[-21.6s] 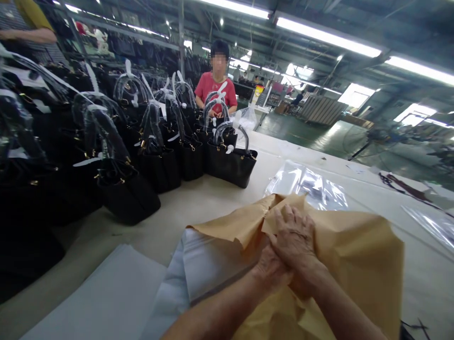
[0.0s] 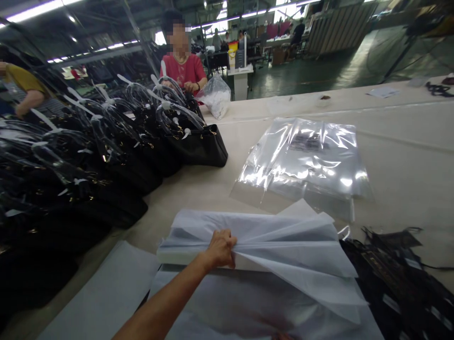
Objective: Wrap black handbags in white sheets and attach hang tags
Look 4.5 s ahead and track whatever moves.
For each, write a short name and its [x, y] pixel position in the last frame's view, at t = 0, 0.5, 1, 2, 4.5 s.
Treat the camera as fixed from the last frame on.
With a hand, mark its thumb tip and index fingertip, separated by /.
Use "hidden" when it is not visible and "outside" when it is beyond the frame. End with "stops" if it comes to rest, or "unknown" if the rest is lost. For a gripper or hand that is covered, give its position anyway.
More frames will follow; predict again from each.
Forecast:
stack of large white sheets: [259, 269] [263, 263] [258, 248] [260, 236] [260, 236]
left hand: [234, 266]/[233, 247] [232, 226]/[233, 229] [248, 211]/[250, 198] [235, 198]/[232, 186] unknown

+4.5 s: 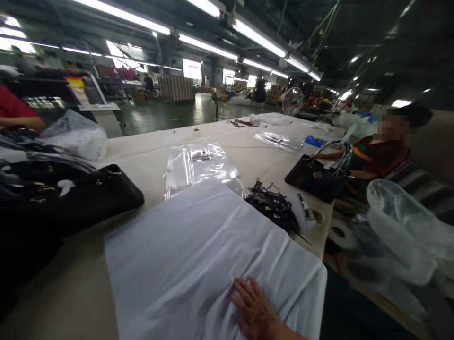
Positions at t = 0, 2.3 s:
black handbag with round gold emblem: [316, 178] [275, 227]
right hand: [243, 319]/[232, 297] [280, 151]/[278, 157]

